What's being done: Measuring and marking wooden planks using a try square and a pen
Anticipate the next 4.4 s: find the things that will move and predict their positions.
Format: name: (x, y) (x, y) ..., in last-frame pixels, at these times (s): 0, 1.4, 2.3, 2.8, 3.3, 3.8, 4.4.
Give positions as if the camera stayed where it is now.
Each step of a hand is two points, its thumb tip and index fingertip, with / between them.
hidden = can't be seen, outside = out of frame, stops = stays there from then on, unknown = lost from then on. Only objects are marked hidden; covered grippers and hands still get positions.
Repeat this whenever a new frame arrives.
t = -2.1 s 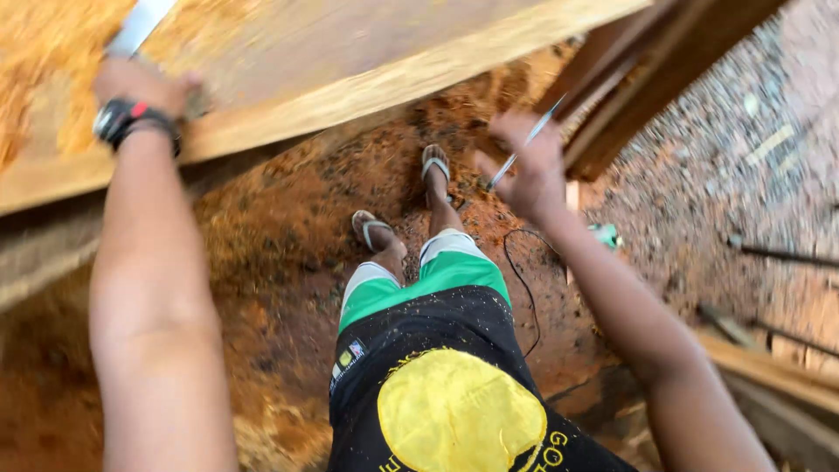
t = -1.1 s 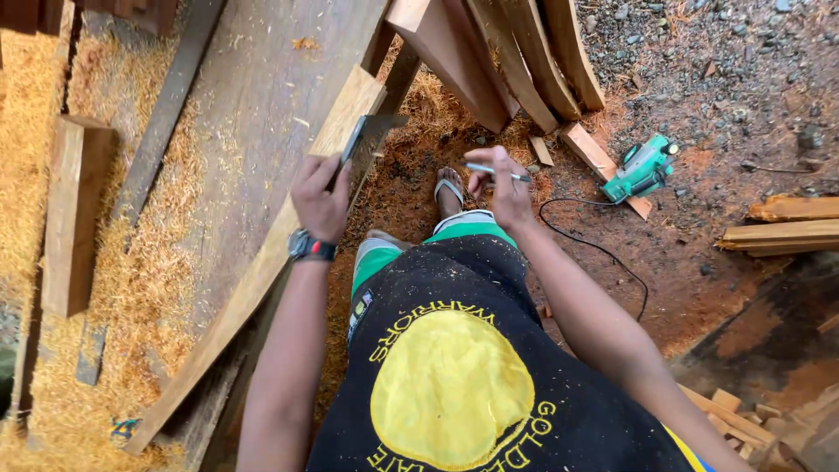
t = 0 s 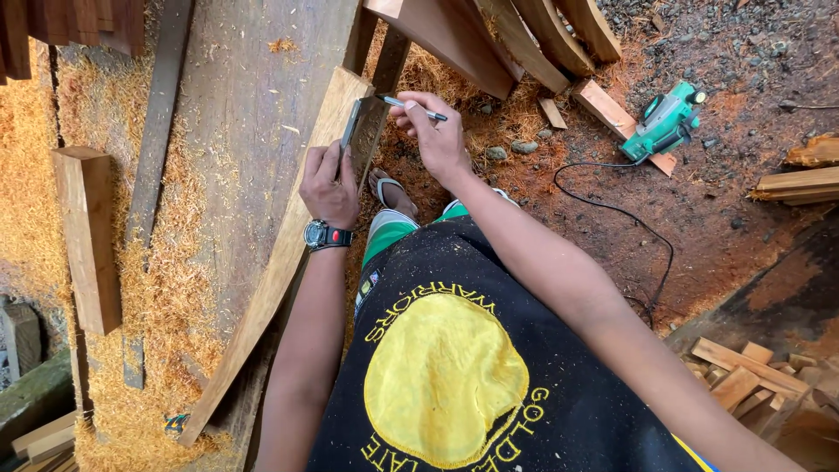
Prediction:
metal try square: (354, 121) (354, 121) (279, 108) (306, 93) (288, 74) stops
pen: (413, 109) (415, 108) (482, 109) (494, 125) (513, 129) (501, 120) (463, 105)
left hand: (340, 148)/(341, 139) (341, 149)/(343, 139) (283, 178)/(274, 168) (373, 150)/(362, 126) (381, 134)/(364, 106) stops
right hand: (406, 102)/(396, 95) (416, 96)/(399, 95) (481, 100)/(463, 95) (493, 116)/(477, 111) (511, 118)/(494, 112) (500, 110)/(482, 104) (462, 95)/(444, 90)

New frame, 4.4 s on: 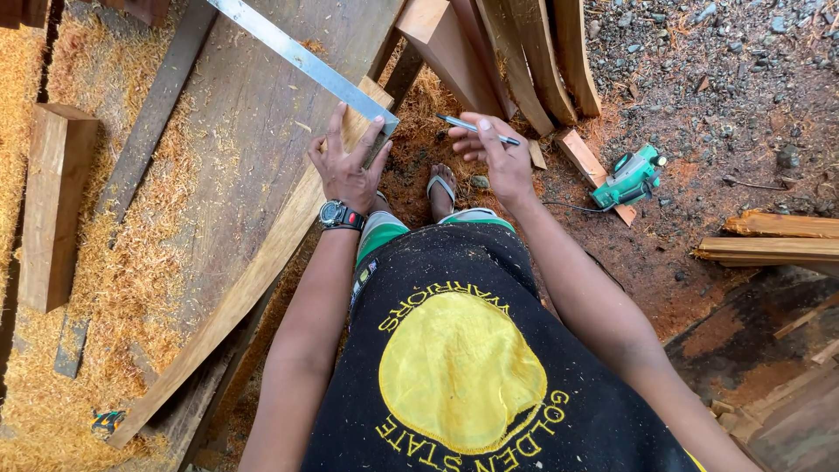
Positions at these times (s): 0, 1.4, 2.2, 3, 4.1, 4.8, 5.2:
metal try square: (315, 67) (200, 135) (212, 183) stops
pen: (480, 130) (454, 168) (71, 196) hidden (169, 341) (210, 286) (231, 258)
curved wooden plank: (262, 266) (262, 266) (262, 266) (262, 266) (262, 266) (243, 275) (263, 266)
short thick wooden block: (58, 206) (58, 206) (58, 206) hidden outside outside hidden
left hand: (390, 143)/(382, 119) (234, 186)/(228, 187) (305, 402)/(309, 400) (383, 398)/(392, 387) outside (379, 471)/(383, 446) (250, 443)/(261, 422)
right hand: (482, 121)/(463, 113) (440, 170)/(419, 166) (137, 238)/(101, 217) unknown

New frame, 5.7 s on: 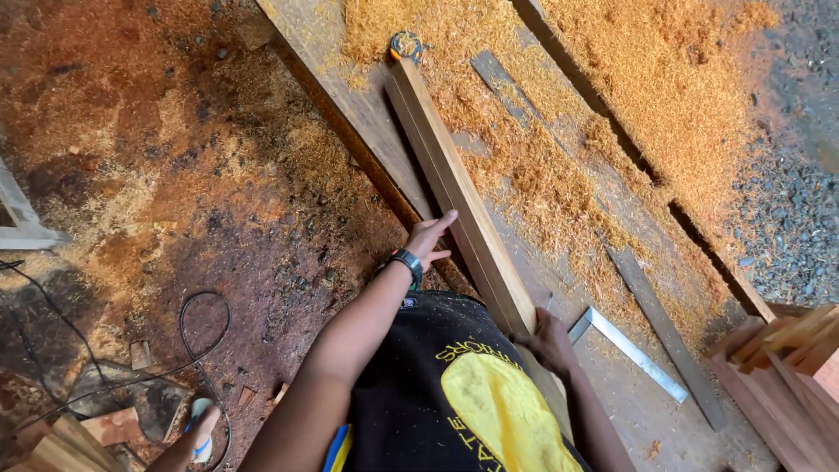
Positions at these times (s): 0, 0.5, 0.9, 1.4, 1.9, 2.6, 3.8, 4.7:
pen: (541, 312) (533, 319) (510, 302) (509, 334) (508, 368) (561, 444) (603, 421) (594, 393)
curved wooden plank: (492, 256) (477, 244) (480, 222) (487, 189) (519, 192) (560, 193) (485, 157) (456, 171)
curved wooden plank: (472, 262) (455, 240) (457, 214) (461, 167) (489, 180) (547, 172) hidden hidden
left hand: (458, 208)/(442, 219) (453, 189)/(458, 197) (471, 183)/(462, 189) (482, 167)/(482, 168) (504, 266)/(478, 234) (508, 307)/(517, 251) (422, 50)/(430, 14) (376, 68)/(462, 86)
right hand: (508, 336)/(525, 322) (497, 355)/(498, 339) (471, 327)/(479, 322) (449, 329)/(459, 315) (462, 356)/(485, 342) (579, 418)/(567, 392) (626, 399)/(603, 390) (619, 372)/(584, 349)

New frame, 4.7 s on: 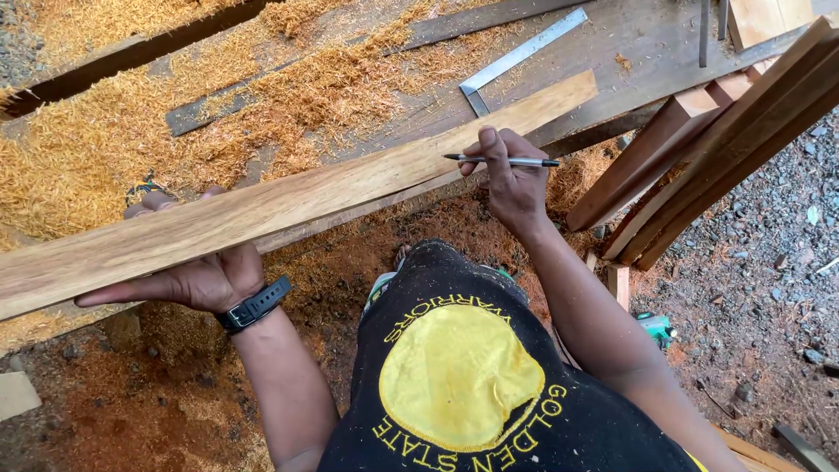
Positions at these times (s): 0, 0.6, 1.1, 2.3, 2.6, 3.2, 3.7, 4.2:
pen: (502, 160) (518, 159) (463, 214) (441, 226) (460, 183) (382, 165) (516, 218) (527, 319)
curved wooden plank: (275, 207) (283, 183) (279, 198) (313, 195) (308, 200) (258, 212) (379, 163) (434, 159)
curved wooden plank: hidden (278, 221) (283, 226) (314, 221) (314, 224) (291, 248) (324, 230) (383, 182)
left hand: (101, 302)/(139, 222) (96, 273)/(108, 211) (161, 256)/(191, 253) (196, 271)/(222, 288) (192, 268)/(219, 270) (142, 265)/(177, 250) (237, 234)/(246, 256) (287, 217)/(292, 250)
right hand: (484, 133)/(462, 152) (500, 136)/(487, 134) (440, 198)/(448, 193) (416, 204)/(418, 199) (437, 166)/(429, 150) (363, 196)/(381, 165) (467, 219)/(509, 196) (484, 298)/(526, 276)

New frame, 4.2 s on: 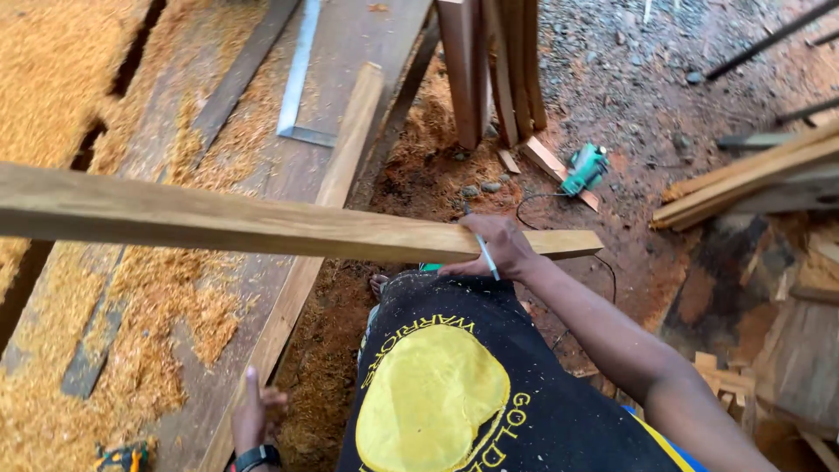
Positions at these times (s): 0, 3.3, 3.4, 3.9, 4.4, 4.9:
pen: (486, 256) outside outside outside outside (633, 119)
curved wooden plank: (288, 227) (514, 37) stops
left hand: (244, 366)/(276, 382) (406, 220)/(398, 235) (399, 215)/(393, 227) (444, 119)/(431, 116) (680, 93)/(662, 87) (688, 25)/(595, 14)
right hand: (443, 273)/(456, 227) outside outside outside outside (591, 124)/(611, 78)

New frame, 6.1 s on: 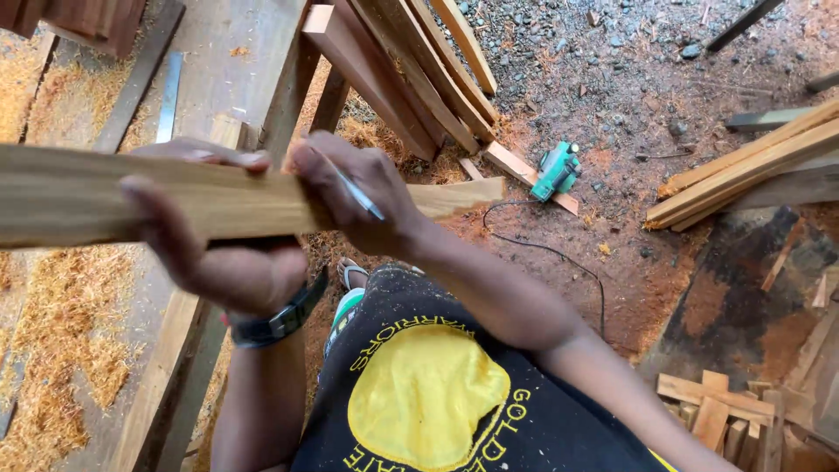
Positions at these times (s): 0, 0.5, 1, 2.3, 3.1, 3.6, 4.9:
pen: (351, 189) (507, 195) (487, 182) (216, 262) (142, 313) (124, 234) (198, 275)
curved wooden plank: (164, 354) (164, 354) (164, 354) (164, 354) (164, 354) (164, 354) (38, 443)
curved wooden plank: (236, 203) (248, 274) (178, 301) (157, 389) (134, 416) (91, 329) (115, 350)
left hand: (136, 183)/(190, 169) (119, 336)/(28, 251) outside outside outside (191, 343)/(155, 338) (193, 379)/(162, 366)
right hand: (302, 152)/(303, 185) (467, 168)/(455, 173) (452, 161)/(467, 158) (231, 293)/(196, 266) (171, 342)/(124, 327) (144, 272)/(112, 237) (199, 305)/(177, 268)

